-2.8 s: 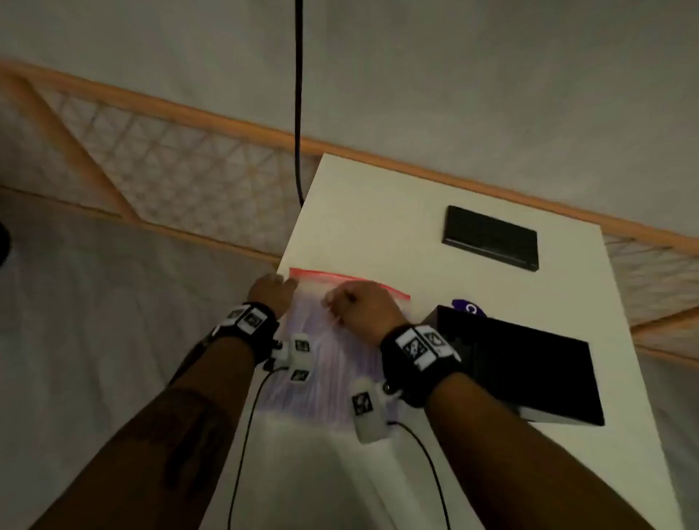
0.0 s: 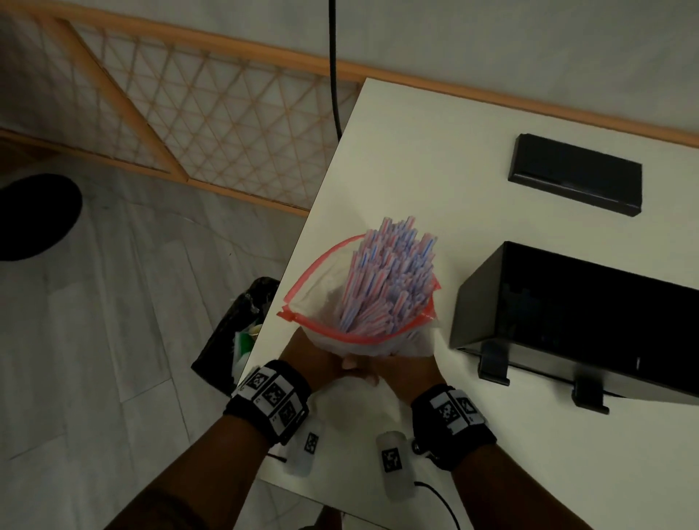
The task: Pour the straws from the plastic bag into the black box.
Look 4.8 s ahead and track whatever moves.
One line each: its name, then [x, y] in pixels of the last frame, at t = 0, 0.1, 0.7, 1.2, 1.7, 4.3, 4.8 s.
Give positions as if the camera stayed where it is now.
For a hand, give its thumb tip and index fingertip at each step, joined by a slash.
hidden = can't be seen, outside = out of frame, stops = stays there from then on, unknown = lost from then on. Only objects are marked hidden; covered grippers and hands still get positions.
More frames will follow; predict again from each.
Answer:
clear plastic bag with red zipper: hidden [356, 338] [394, 335] [475, 342] [576, 307] [568, 247] [360, 289]
bundle of pink and blue straws: hidden [377, 287] [382, 258] [426, 231] [536, 268] [563, 306] [563, 306]

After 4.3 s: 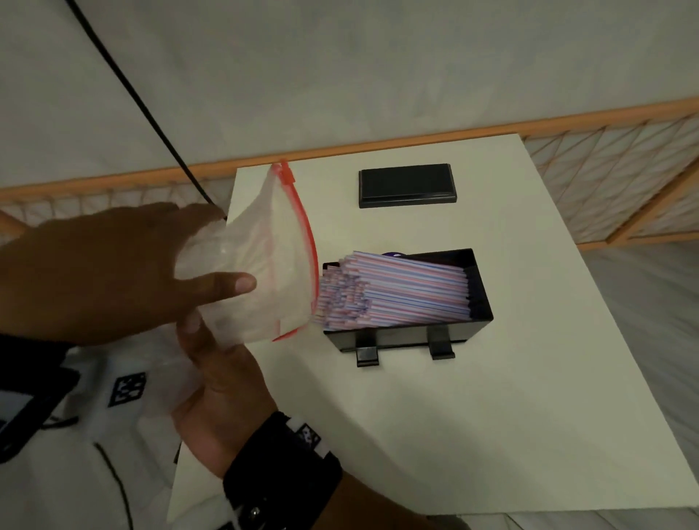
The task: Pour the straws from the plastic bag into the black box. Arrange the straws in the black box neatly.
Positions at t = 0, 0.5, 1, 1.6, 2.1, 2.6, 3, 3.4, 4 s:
clear plastic bag with red zipper: [246, 279] [220, 336] [280, 345] [261, 347] stops
bundle of pink and blue straws: [395, 292] [395, 292] [395, 292] [383, 291] [386, 289] [387, 295] [384, 295] [380, 302] [388, 302]
left hand: [251, 280]/[232, 222] [184, 347]/[210, 347] [254, 333]/[252, 348] [304, 256]/[316, 246] [337, 248]/[355, 243] [333, 253]/[363, 253] [331, 249]/[365, 248] [328, 250]/[367, 252] [332, 251]/[366, 256]

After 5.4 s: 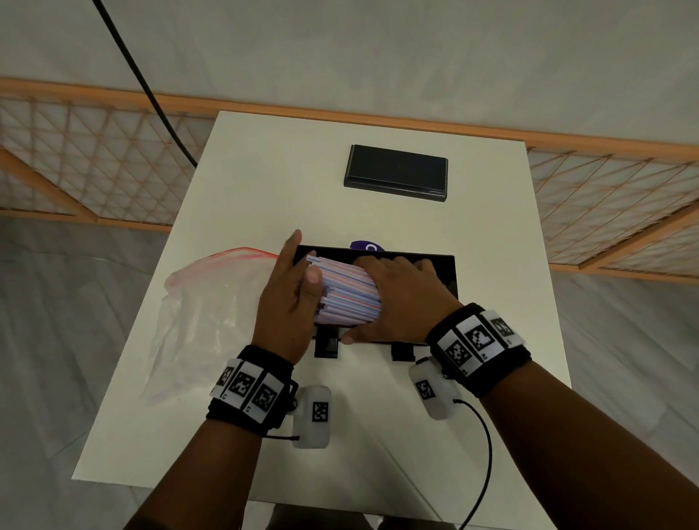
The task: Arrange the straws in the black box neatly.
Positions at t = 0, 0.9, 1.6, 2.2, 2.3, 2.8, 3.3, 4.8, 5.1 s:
bundle of pink and blue straws: [352, 292] [358, 292] [352, 292] [354, 292] [355, 291] [358, 294] [359, 294] [360, 300] [387, 292]
open black box: [376, 297] [376, 297] [376, 297] [376, 297] [376, 297] [376, 297] [376, 297] [384, 312] [383, 311]
left hand: [310, 269]/[325, 239] [307, 266]/[324, 244] [308, 269]/[326, 244] [298, 271]/[318, 243] [299, 274]/[312, 240] [294, 275]/[310, 251] [309, 279]/[322, 252] [300, 289]/[308, 261] [310, 292]/[320, 261]
right hand: [343, 338]/[354, 268] [334, 343]/[346, 271] [337, 342]/[339, 276] [328, 330]/[345, 269] [327, 331]/[345, 266] [334, 341]/[352, 271] [330, 348]/[344, 293] [337, 350]/[351, 283] [331, 353]/[339, 285]

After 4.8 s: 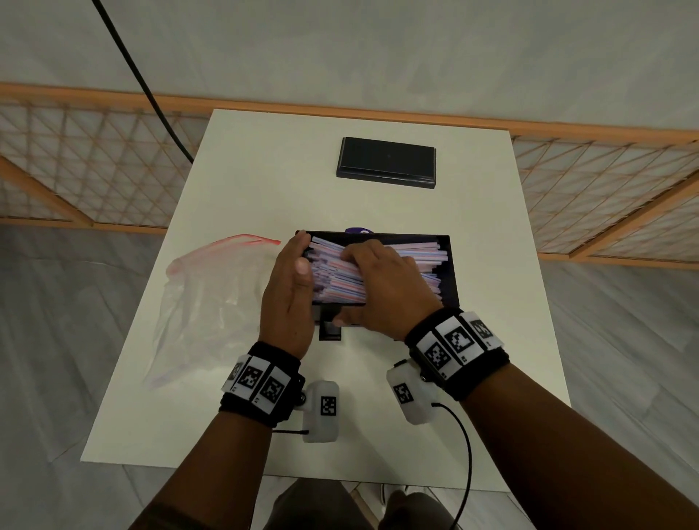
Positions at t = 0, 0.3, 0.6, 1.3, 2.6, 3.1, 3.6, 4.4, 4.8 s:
bundle of pink and blue straws: [355, 273] [380, 266] [384, 263] [382, 269] [388, 274] [396, 273] [402, 282] [395, 286] [398, 288]
open black box: [377, 281] [376, 281] [377, 281] [379, 285] [379, 285] [385, 290] stops
left hand: [297, 261]/[304, 239] [307, 264]/[315, 238] [314, 263]/[322, 238] [286, 259]/[306, 237] [320, 271]/[323, 243] [316, 273]/[327, 246] [311, 277]/[322, 247] [308, 281]/[315, 255] [310, 282]/[314, 253]
right hand: [335, 321]/[346, 259] [328, 325]/[335, 264] [320, 324]/[326, 281] [326, 321]/[328, 274] [325, 334]/[329, 281] [329, 332]/[326, 288] [320, 333]/[319, 280] [319, 327]/[327, 274] [328, 319]/[331, 278]

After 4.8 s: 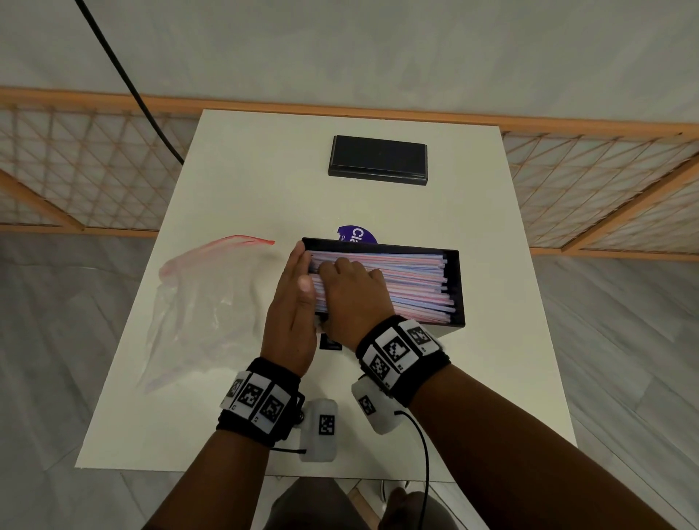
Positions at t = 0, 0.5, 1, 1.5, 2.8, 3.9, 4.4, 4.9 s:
bundle of pink and blue straws: [391, 284] [394, 286] [385, 280] [386, 276] [393, 288] [376, 295] stops
left hand: [303, 280]/[306, 251] [302, 282]/[306, 251] [309, 279]/[313, 249] [317, 269]/[308, 235] [317, 278]/[319, 247] [330, 305]/[345, 266] [330, 303]/[349, 264] [366, 302]/[350, 267]
right hand: [322, 317]/[325, 276] [329, 320]/[334, 264] [330, 342]/[331, 300] [320, 342]/[331, 317] [324, 317]/[325, 290] [412, 317]/[405, 272] [408, 314]/[405, 275] [384, 311]/[395, 272]

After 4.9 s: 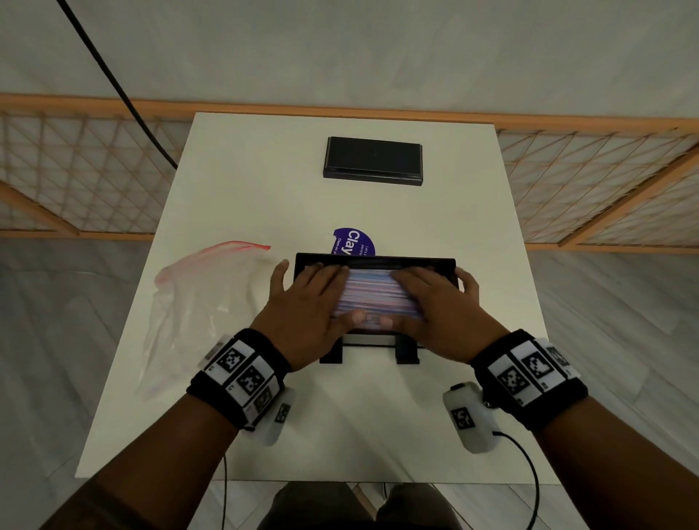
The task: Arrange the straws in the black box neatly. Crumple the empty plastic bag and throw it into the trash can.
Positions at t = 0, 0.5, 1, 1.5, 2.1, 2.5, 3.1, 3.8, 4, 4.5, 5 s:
clear plastic bag with red zipper: [199, 311] [199, 311] [199, 311] [199, 311] [199, 311] [199, 311] [199, 311] [199, 311] [199, 311] [198, 327] outside
single pale straw: hidden [359, 368] [359, 368] [359, 368] [359, 368] [352, 374] [370, 295] hidden hidden hidden hidden
left hand: [362, 309]/[346, 272] [335, 319]/[335, 270] [330, 317]/[337, 277] [353, 315]/[333, 276] [302, 390]/[304, 384] [312, 375]/[315, 368] [311, 297]/[313, 290] [277, 324]/[285, 314] [260, 326]/[268, 322] [219, 364]/[168, 311] [55, 404]/[13, 359]
right hand: [380, 317]/[391, 276] [407, 324]/[402, 269] [403, 319]/[403, 280] [390, 318]/[403, 273] [397, 386]/[388, 366] [389, 385]/[387, 360] [425, 311]/[426, 299] [443, 313]/[435, 297] [466, 315]/[456, 301] [316, 411]/[302, 385] [22, 388]/[36, 335]

